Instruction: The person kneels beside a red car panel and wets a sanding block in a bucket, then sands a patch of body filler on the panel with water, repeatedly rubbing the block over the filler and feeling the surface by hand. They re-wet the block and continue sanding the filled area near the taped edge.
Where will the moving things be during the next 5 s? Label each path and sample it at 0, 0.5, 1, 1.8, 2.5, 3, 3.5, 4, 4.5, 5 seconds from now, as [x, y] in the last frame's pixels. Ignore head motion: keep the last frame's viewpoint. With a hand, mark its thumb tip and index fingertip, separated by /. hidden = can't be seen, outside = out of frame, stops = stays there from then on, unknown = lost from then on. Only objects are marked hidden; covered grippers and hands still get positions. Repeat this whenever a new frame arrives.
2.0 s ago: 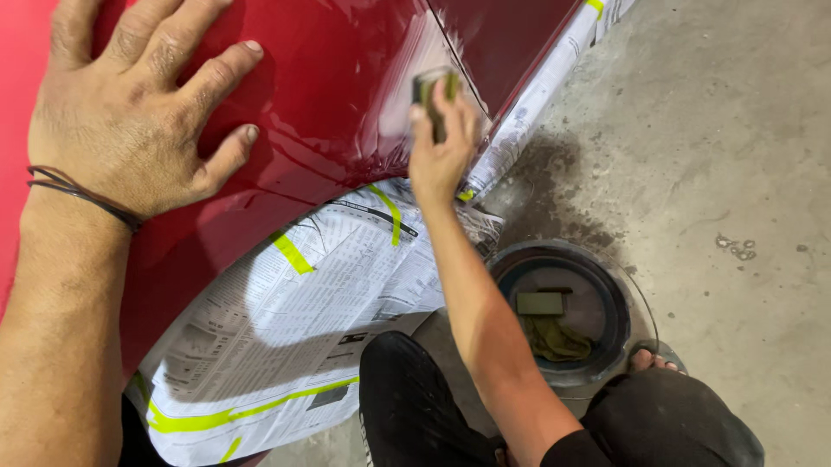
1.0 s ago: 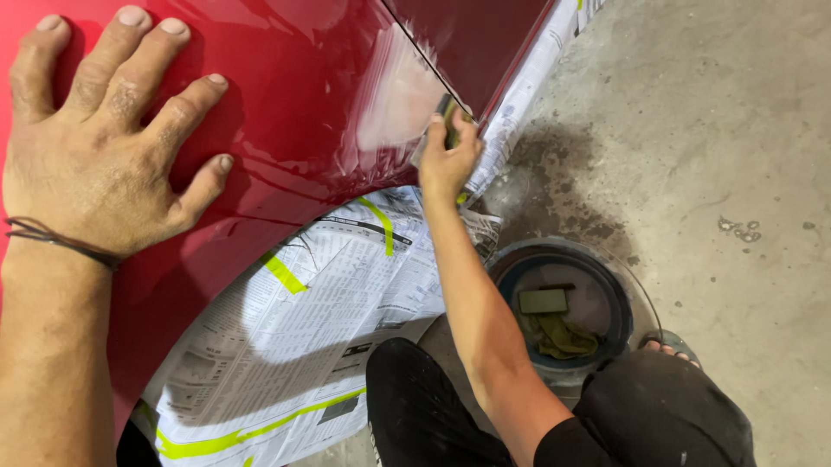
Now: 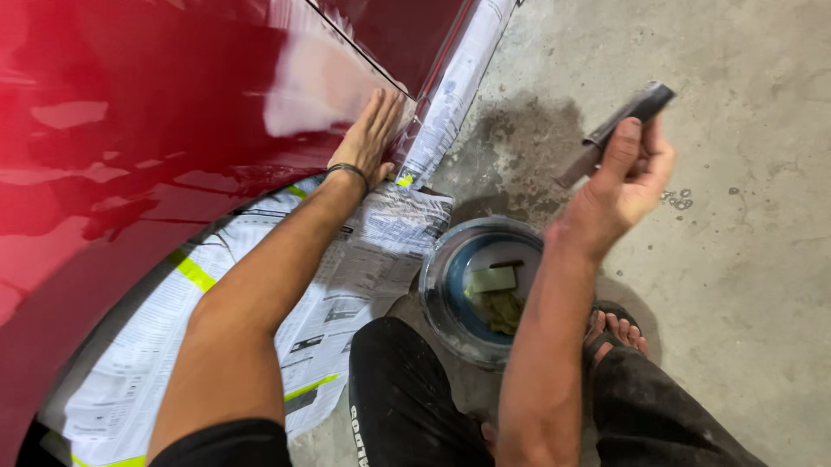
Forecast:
folded dark sandpaper: [621, 130] [644, 151] [645, 165] [411, 152] [374, 134] [397, 116] [365, 146] [393, 127] [377, 129] [378, 132]
left hand: [392, 169]/[402, 102] [451, 167]/[442, 150] [514, 244]/[517, 271] [349, 159]/[332, 153] [252, 150]/[276, 90] stops
right hand: [632, 128]/[640, 114] [666, 149]/[675, 132] [666, 163]/[679, 142] [408, 143]/[419, 135] [364, 133]/[385, 125] [377, 129]/[394, 125] [369, 126]/[385, 122] [367, 136]/[386, 122] stops

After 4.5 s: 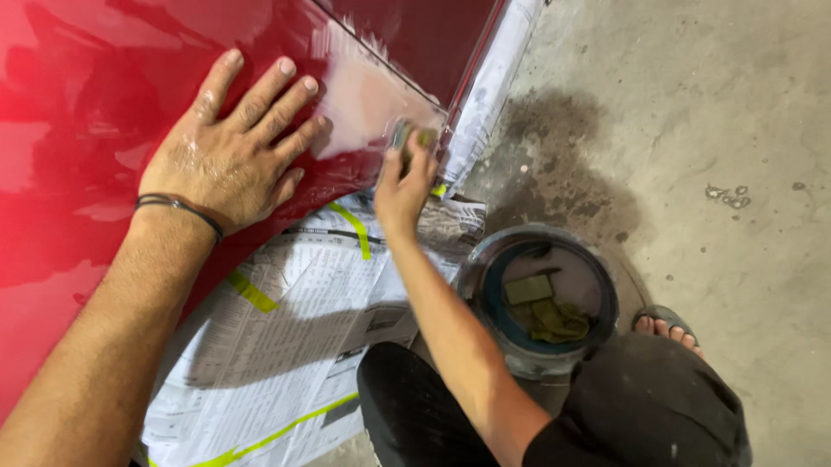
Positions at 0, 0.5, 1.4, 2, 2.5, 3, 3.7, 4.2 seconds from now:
folded dark sandpaper: [410, 143] [411, 145] [433, 141] [437, 138] [415, 146] [431, 139] [398, 109] [380, 84]
right hand: [397, 150]/[415, 131] [400, 149]/[418, 133] [420, 137]/[442, 123] [417, 144]/[427, 138] [411, 142]/[432, 132] [429, 133]/[449, 110] [393, 126]/[409, 98] [365, 115]/[386, 89]

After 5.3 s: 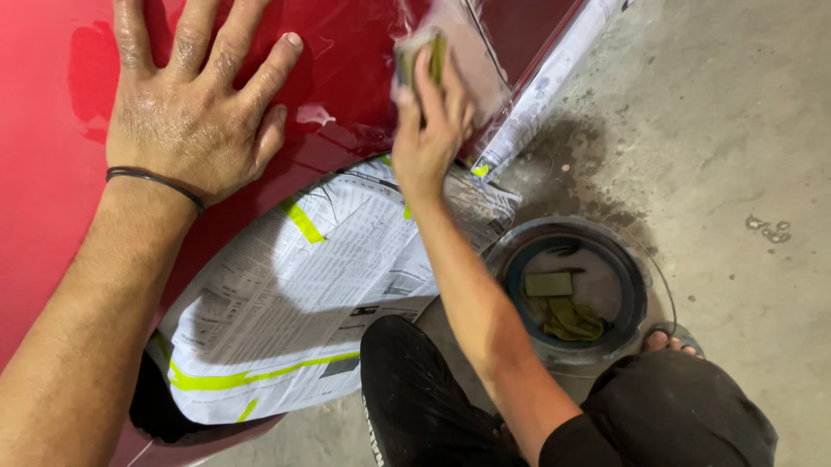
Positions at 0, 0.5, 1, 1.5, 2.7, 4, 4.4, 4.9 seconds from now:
folded dark sandpaper: [419, 62] [400, 108] [434, 48] [441, 69] [484, 100] [481, 121] [488, 127] [466, 136]
left hand: [284, 117]/[283, 55] [279, 112]/[277, 52] [272, 121]/[280, 59] [281, 122]/[294, 51] [252, 128]/[253, 71] stops
right hand: [398, 105]/[415, 69] [399, 111]/[410, 73] [418, 93]/[434, 59] [420, 96]/[444, 58] [452, 112]/[475, 102] [475, 113]/[497, 101] [469, 122]/[472, 125] [464, 121]/[486, 115]

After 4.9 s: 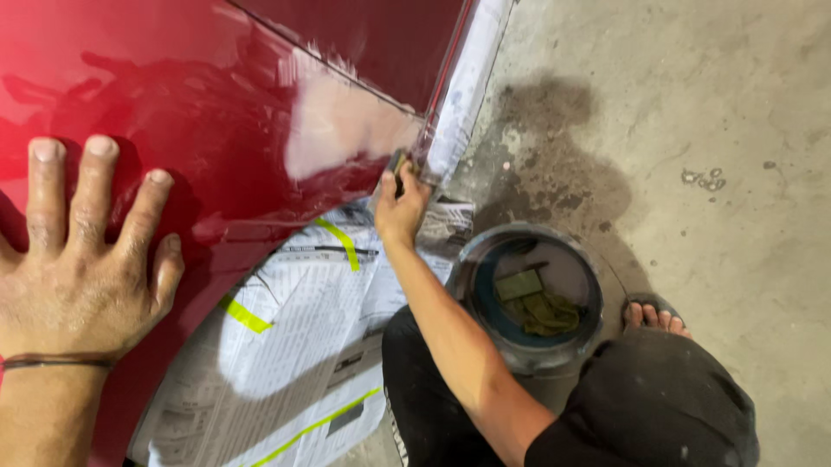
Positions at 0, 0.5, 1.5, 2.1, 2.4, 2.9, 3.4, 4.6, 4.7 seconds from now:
folded dark sandpaper: [397, 169] [405, 155] [410, 151] [481, 191] [542, 271] [546, 259] [553, 256] [453, 238] [425, 229]
light green sanding block: [518, 284] [518, 284] [518, 284] [518, 284] [518, 284] [518, 284] [518, 284] [454, 157] [443, 150]
left hand: [166, 244]/[149, 196] [163, 248]/[151, 198] [163, 249]/[151, 198] [214, 223]/[184, 177] [484, 269]/[472, 233] [491, 276]/[483, 247] [505, 252]/[495, 227] [449, 244]/[439, 226] [420, 235]/[416, 221]
right hand: [390, 156]/[410, 143] [386, 161]/[399, 152] [389, 159]/[406, 149] [503, 164]/[478, 174] [516, 262]/[524, 261] [547, 262]/[554, 251] [550, 248]/[571, 242] [450, 161]/[430, 132] [434, 151]/[411, 110]

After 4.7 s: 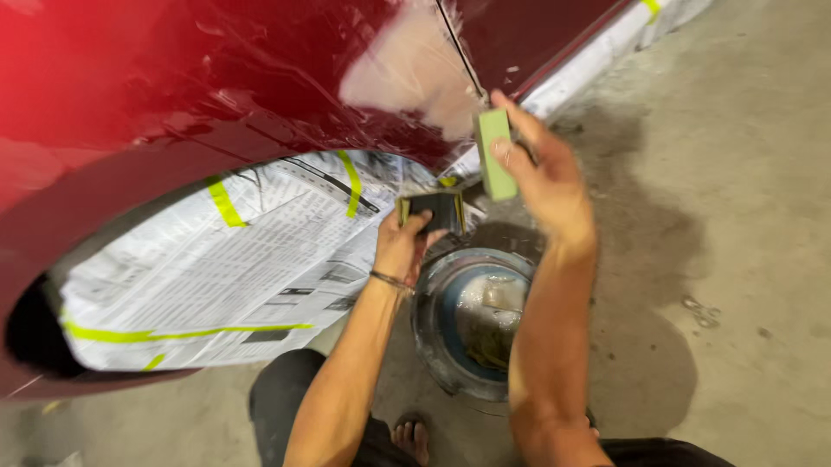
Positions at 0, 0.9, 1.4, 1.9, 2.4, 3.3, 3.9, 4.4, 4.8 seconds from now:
folded dark sandpaper: [432, 213] [452, 185] [462, 188] [449, 143] [441, 153] [435, 155] [430, 154] [473, 133] [460, 135]
light green sanding block: [496, 154] [451, 200] [456, 205] [435, 156] [426, 167] [420, 167] [414, 166] [457, 144] [441, 146]
left hand: [424, 216]/[429, 201] [437, 192]/[443, 163] [462, 186]/[452, 148] [414, 326]/[423, 321] [422, 299]/[425, 277] [452, 301]/[453, 278] [447, 295]/[450, 276] [442, 290]/[442, 270] [449, 295]/[450, 272]
right hand: [486, 150]/[488, 98] [461, 196]/[467, 181] [466, 198]/[478, 179] [442, 146]/[451, 147] [445, 150]/[456, 149] [440, 145]/[457, 140] [439, 141]/[461, 139] [460, 137]/[471, 142] [448, 141]/[461, 145]

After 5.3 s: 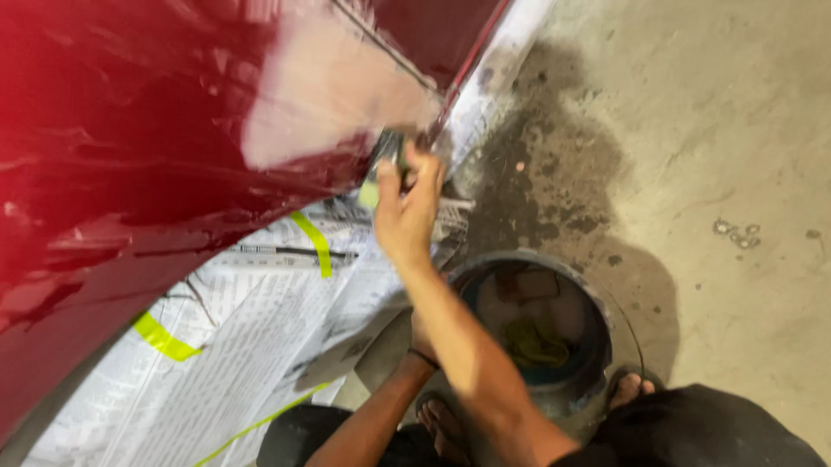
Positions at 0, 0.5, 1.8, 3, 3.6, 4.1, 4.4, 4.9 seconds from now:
folded dark sandpaper: [388, 156] [433, 122] [403, 163] [339, 99] [437, 118] [426, 137] [407, 166] [431, 130]
light green sanding block: [378, 179] [425, 145] [391, 182] [329, 129] [422, 138] [412, 157] [392, 185] [418, 150]
right hand: [397, 148]/[415, 136] [428, 135]/[438, 123] [414, 137]/[429, 129] [349, 129]/[378, 112] [425, 113]/[449, 108] [427, 113]/[447, 106] [410, 138]/[430, 126] [414, 132]/[436, 129]

